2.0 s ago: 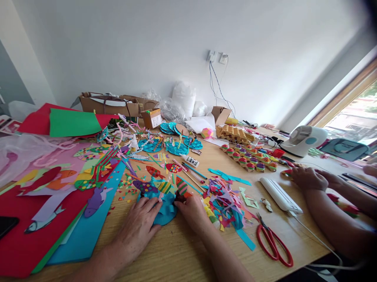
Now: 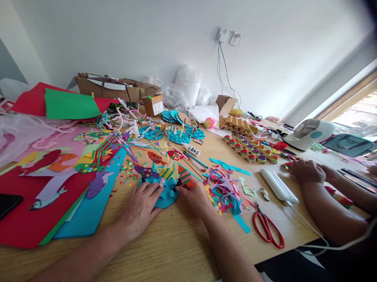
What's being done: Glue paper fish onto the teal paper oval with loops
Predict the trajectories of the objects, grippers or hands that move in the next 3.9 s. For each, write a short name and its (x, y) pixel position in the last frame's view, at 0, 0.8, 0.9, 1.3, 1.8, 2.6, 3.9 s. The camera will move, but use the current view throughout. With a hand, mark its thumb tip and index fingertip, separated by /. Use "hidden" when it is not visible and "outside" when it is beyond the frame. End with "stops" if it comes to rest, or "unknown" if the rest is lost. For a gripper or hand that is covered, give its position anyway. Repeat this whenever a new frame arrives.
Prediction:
left hand: (157, 207)/(164, 190) (156, 206)/(164, 190) (156, 206)/(164, 190) (155, 206)/(164, 194) (154, 205)/(158, 207) (158, 170)/(164, 163) (165, 223)/(177, 225)

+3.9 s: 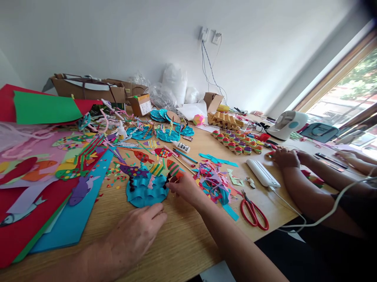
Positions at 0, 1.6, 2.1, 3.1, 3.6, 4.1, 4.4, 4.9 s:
orange and green striped paper fish on a dark stem: (173, 168) (169, 173) (167, 176) (171, 172) (171, 173) (168, 173) (164, 172) (164, 168)

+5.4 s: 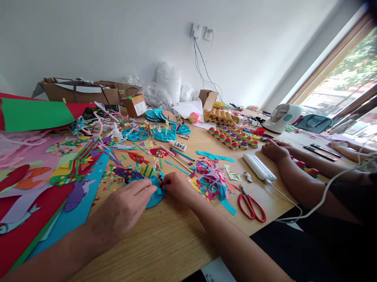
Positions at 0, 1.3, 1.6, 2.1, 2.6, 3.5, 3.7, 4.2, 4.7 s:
orange and green striped paper fish on a dark stem: (160, 167) (162, 171) (162, 175) (163, 175) (162, 172) (159, 170) stops
left hand: (146, 198)/(159, 192) (151, 216)/(162, 214) (149, 216)/(161, 214) (147, 217)/(161, 214) (147, 216)/(160, 214) (148, 219)/(160, 217) (145, 223)/(159, 220) (117, 213)/(130, 211) (108, 214)/(120, 210)
right hand: (165, 188)/(161, 188) (162, 186)/(163, 187) (164, 186)/(163, 188) (164, 186)/(163, 189) (163, 187)/(163, 187) (169, 186)/(166, 185) (172, 186)/(169, 187) (178, 205)/(175, 210) (176, 214)/(174, 221)

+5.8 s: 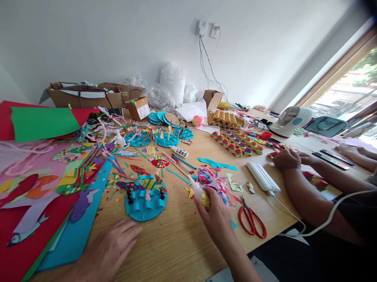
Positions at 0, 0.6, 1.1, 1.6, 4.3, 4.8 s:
glue bottle with a yellow label: (200, 194) (194, 197) (187, 197) (190, 196) stops
green paper fish on a teal stem: hidden hidden hidden hidden (156, 114) (131, 108)
left hand: (133, 238)/(147, 233) (173, 232)/(183, 213) (127, 130)/(129, 134) (142, 127)/(142, 124) unknown
right hand: (198, 198)/(201, 190) (199, 201)/(192, 189) (188, 197)/(188, 191) (197, 181)/(193, 173) (158, 115)/(157, 114) (138, 107)/(136, 103)

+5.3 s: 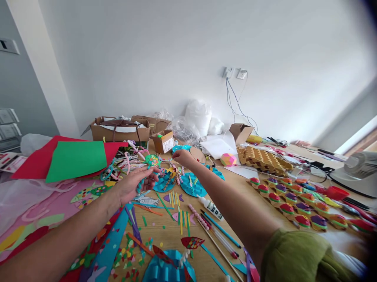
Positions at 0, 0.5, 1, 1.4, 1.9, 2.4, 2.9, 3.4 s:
green paper fish on a teal stem: (153, 161) (156, 197) (165, 203) (164, 204) (161, 204) stops
yellow paper fish with red stripes on a pink stem: hidden hidden hidden (175, 156) (178, 146) (163, 144) (150, 157) (156, 161)
left hand: (154, 170)/(158, 172) (161, 204)/(160, 202) (160, 214)/(164, 204) (157, 213)/(164, 205) (155, 189)/(157, 182) (166, 166)/(165, 162) (159, 187)/(158, 187) (162, 194)/(158, 197)
right hand: (174, 159)/(173, 159) (167, 169)/(168, 165) (165, 167)/(166, 164) (176, 154)/(179, 155) (182, 149)/(183, 143) (170, 148)/(171, 138) (185, 175)/(187, 171) (199, 201)/(200, 200)

